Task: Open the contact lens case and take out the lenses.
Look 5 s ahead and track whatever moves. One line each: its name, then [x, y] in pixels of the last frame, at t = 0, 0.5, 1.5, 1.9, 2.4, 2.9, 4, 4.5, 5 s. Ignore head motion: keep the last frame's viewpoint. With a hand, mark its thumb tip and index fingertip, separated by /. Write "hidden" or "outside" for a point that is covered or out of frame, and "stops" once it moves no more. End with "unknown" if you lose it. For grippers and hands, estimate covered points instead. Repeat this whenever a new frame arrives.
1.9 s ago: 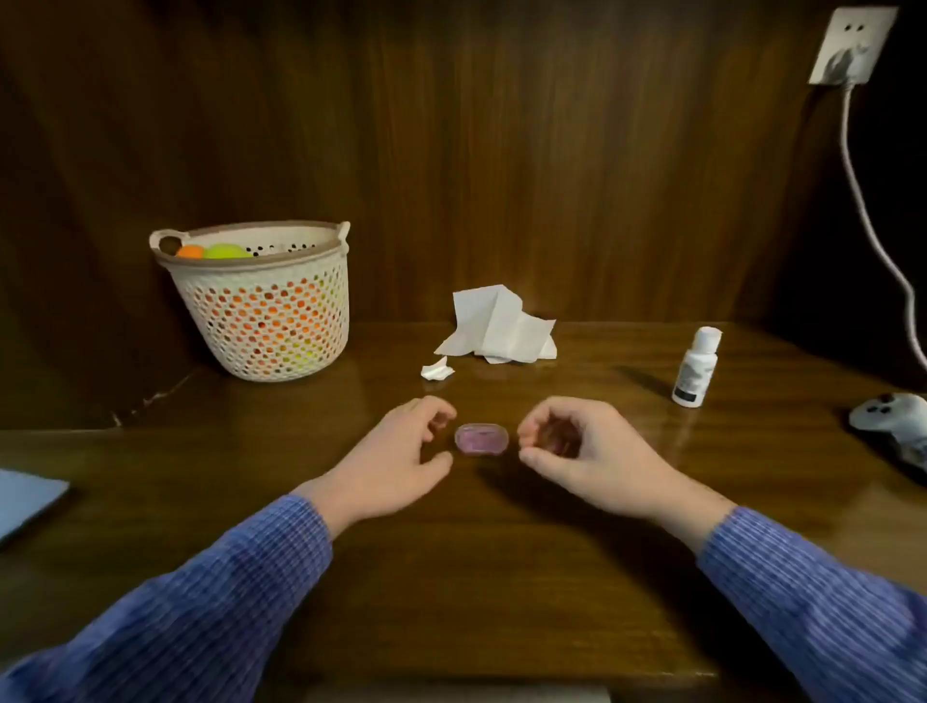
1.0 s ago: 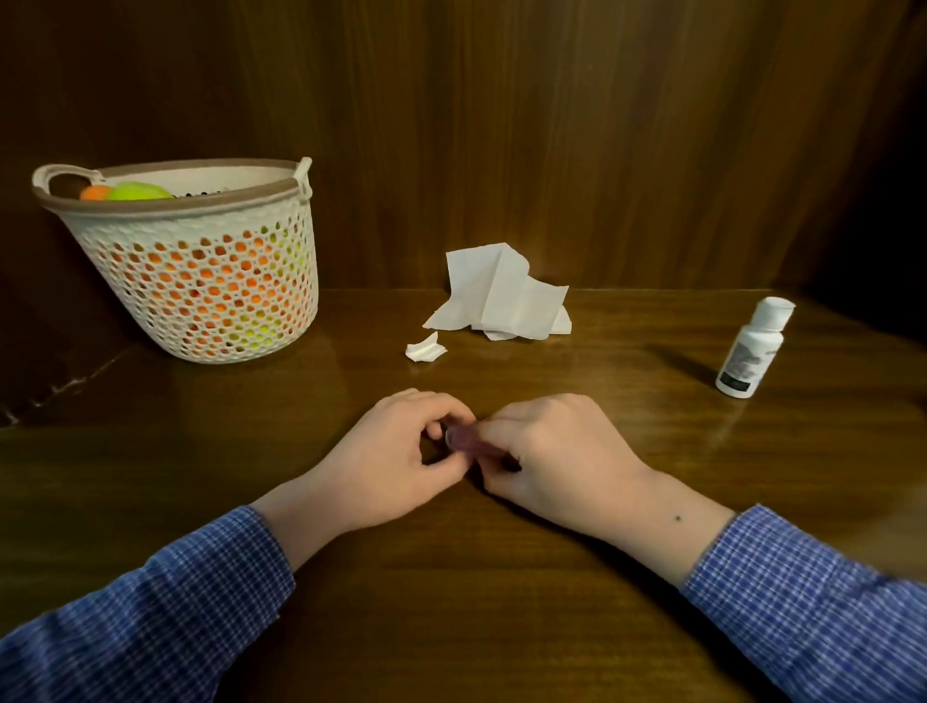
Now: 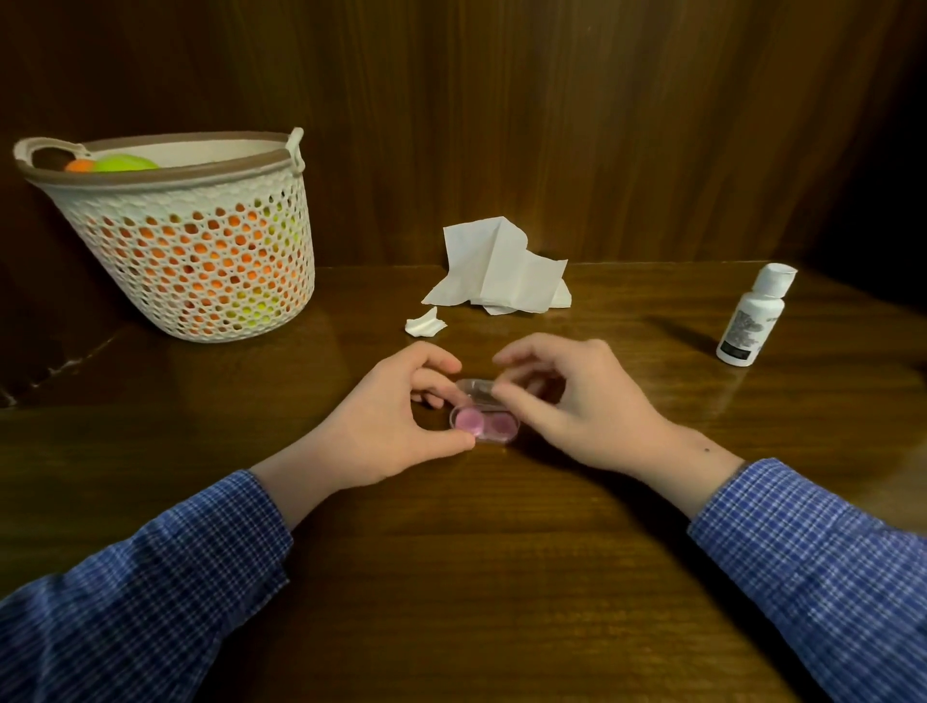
clear hinged plastic case: [484, 415] [493, 407] [486, 401] stops
clear twin-well lens container: [485, 426] [493, 427] [486, 423] [485, 423] [484, 422] [509, 441] [500, 469] stops
pink screw cap: [500, 425] [507, 426] [495, 421] [494, 421] [494, 421] [523, 439] [509, 476] stops
pink screw cap: [469, 422] [477, 423] [472, 421] [472, 421] [469, 417] [492, 438] [488, 456] stops
small translucent lens tweezers: hidden [494, 407] [484, 405] [485, 404] [485, 407] [486, 411] [477, 416] [479, 420] [481, 424]
right hand: [492, 386]/[486, 355] [508, 357]/[508, 366] [491, 420]/[496, 410] [487, 420]/[495, 411] [490, 417]/[497, 412] [514, 426]/[517, 429] [491, 408]/[482, 413] [488, 416]/[487, 426] [499, 425]/[485, 424]

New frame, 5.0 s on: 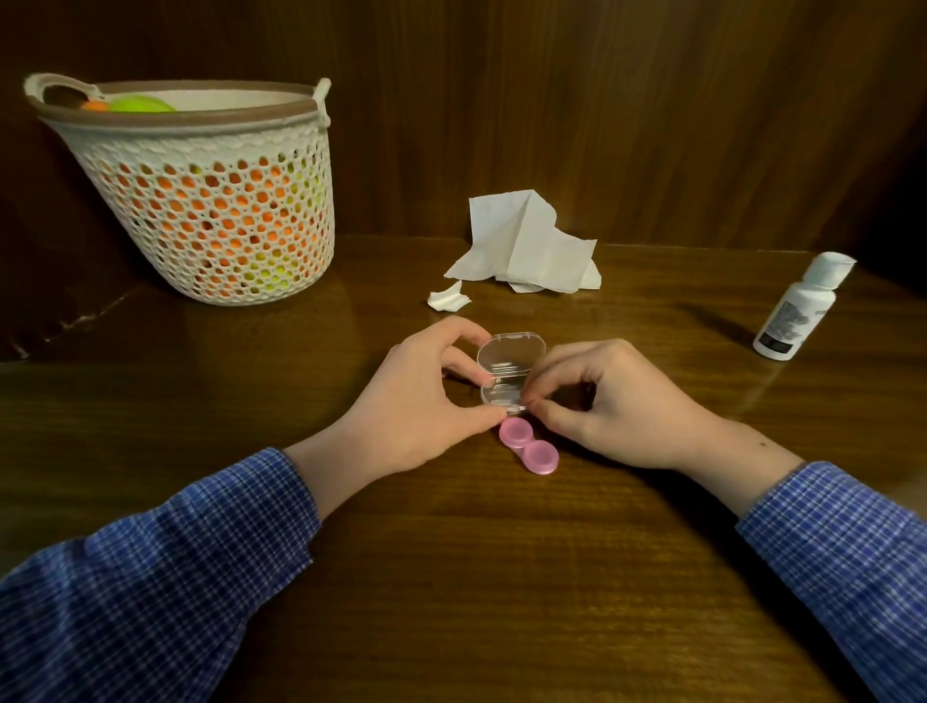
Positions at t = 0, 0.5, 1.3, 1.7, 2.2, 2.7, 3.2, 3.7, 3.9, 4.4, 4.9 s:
clear hinged plastic case: [511, 374] [509, 375] [506, 374] [503, 375] [500, 372] [517, 379] [513, 379] [512, 379] [512, 377] [500, 380] [489, 368]
small translucent lens tweezers: [508, 404] [512, 404] [519, 404] [511, 406] [496, 393] [521, 394] [513, 395] [513, 389] [510, 386] [498, 381] [493, 373]
left hand: [511, 414]/[496, 336] [515, 409]/[490, 325] [511, 407]/[480, 314] [510, 407]/[478, 313] [509, 405]/[479, 311] [511, 397]/[496, 341] [496, 386]/[498, 347] [499, 376]/[500, 357] [496, 359]/[502, 348] [488, 348]/[507, 331] [484, 375]/[499, 355]
right hand: [528, 406]/[513, 404] [522, 407]/[505, 405] [530, 394]/[500, 395] [511, 402]/[497, 395] [506, 388]/[484, 377] [536, 370]/[526, 364] [527, 384]/[520, 381] [523, 384]/[515, 383] [520, 378]/[526, 382] [519, 389]/[503, 345] [521, 384]/[496, 365]

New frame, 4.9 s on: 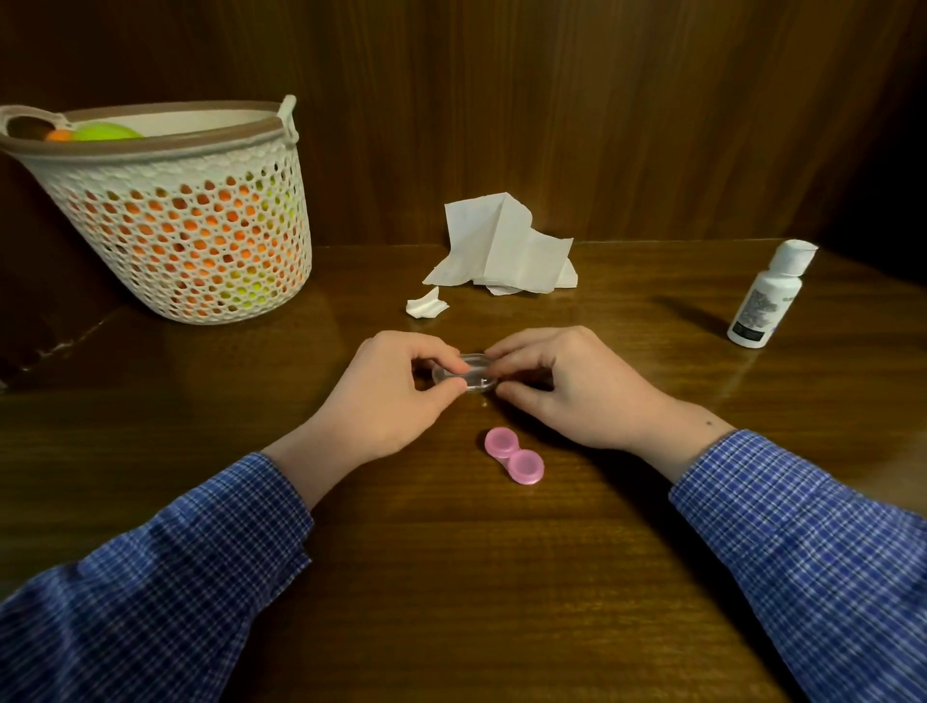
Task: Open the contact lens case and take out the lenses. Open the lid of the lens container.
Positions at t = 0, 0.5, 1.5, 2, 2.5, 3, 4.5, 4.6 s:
clear hinged plastic case: [468, 373] [422, 354] stops
clear twin-well lens container: [513, 457] [513, 458] [510, 448] [511, 449] [500, 435] [506, 446] stops
pink screw cap: [526, 465] [526, 471] [526, 446] [527, 447] [517, 431] [522, 443] [524, 435] [523, 435]
small translucent lens tweezers: [472, 377] [422, 357] [425, 350] stops
left hand: [461, 380]/[475, 359] [454, 356]/[468, 344] [500, 450]/[514, 431] [504, 447]/[517, 443] [503, 447]/[513, 438] [503, 453]/[513, 443] [504, 450]/[513, 432] [504, 448]/[514, 430]
right hand: [497, 386]/[472, 369] [500, 453]/[536, 434] [500, 465]/[508, 454] [502, 465]/[519, 458] [492, 456]/[503, 438] [506, 465]/[516, 453] [508, 453]/[506, 402] [513, 453]/[509, 405]

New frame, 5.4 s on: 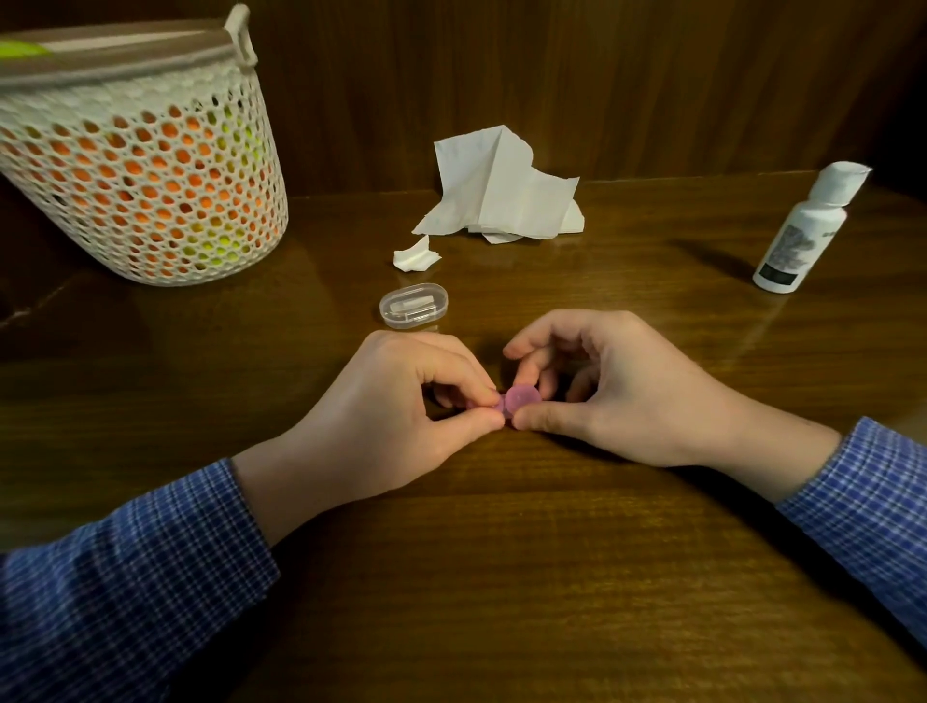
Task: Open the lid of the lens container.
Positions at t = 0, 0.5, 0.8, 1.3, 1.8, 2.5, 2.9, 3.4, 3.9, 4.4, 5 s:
pink screw cap: [523, 399] [520, 399] [520, 398] [520, 396] [520, 398] [519, 400] [521, 400] [520, 399] [521, 399] [521, 400] [546, 314]
right hand: [511, 419]/[499, 354] [508, 418]/[498, 352] [508, 419]/[502, 352] [506, 419]/[506, 359] [509, 411]/[504, 354] [511, 409]/[499, 359] [512, 414]/[501, 367] [516, 411]/[500, 360] [518, 412]/[500, 350] [516, 416]/[499, 359] [560, 324]/[539, 277]

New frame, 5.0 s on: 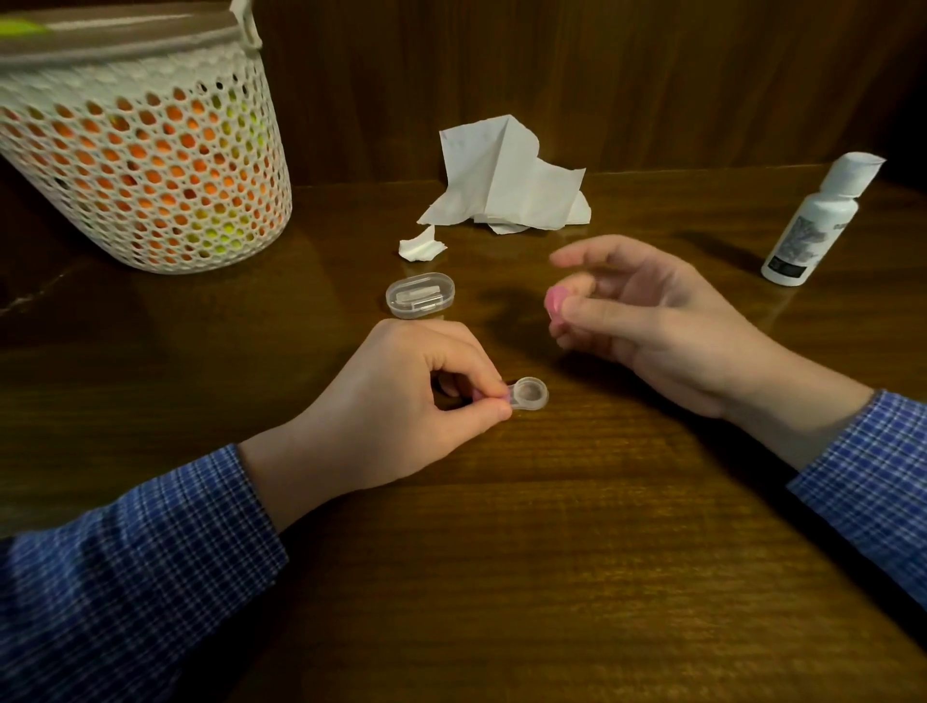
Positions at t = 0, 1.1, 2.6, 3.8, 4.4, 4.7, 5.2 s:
pink screw cap: [558, 303] [516, 316] stops
pink screw cap: hidden [490, 395] [526, 401] [523, 391] stops
left hand: [508, 406]/[514, 392] [510, 409]/[517, 393] [506, 408]/[499, 334] [511, 409]/[494, 329] [514, 406]/[509, 330] [515, 408]/[506, 328] [506, 411]/[507, 337]
right hand: [571, 314]/[549, 266] [519, 309]/[525, 270] [510, 422]/[487, 324] [514, 412]/[515, 396] [518, 411]/[520, 398] [509, 415]/[509, 400] [507, 413]/[522, 399]

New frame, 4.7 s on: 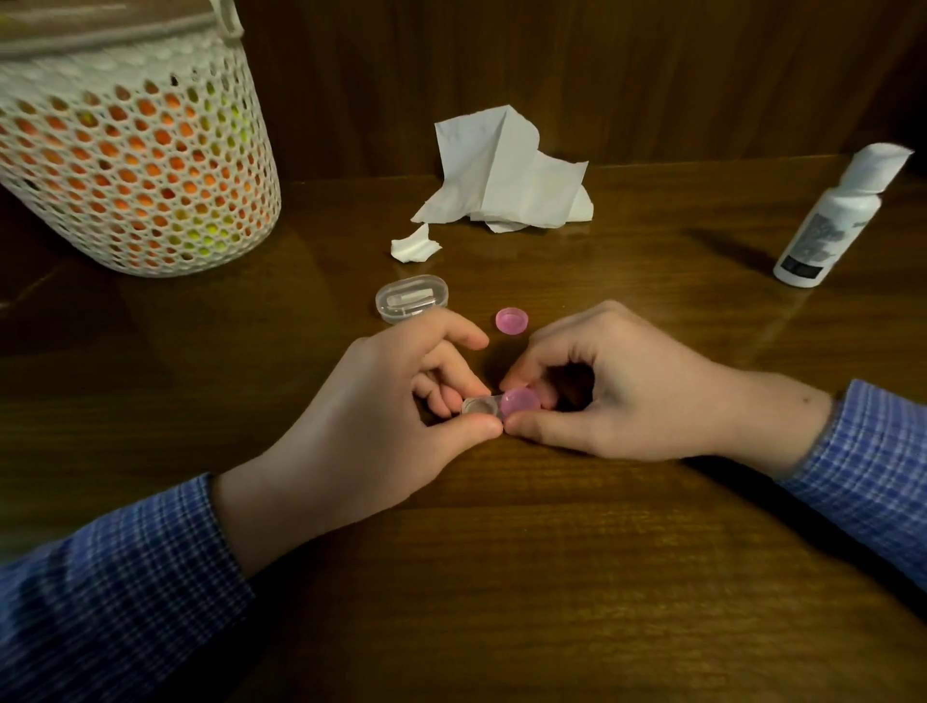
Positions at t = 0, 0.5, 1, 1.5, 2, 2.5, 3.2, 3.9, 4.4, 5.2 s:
right hand: [504, 431]/[504, 414] [501, 430]/[518, 413] [502, 421]/[534, 406] [500, 420]/[498, 370] [513, 416]/[490, 364] stops

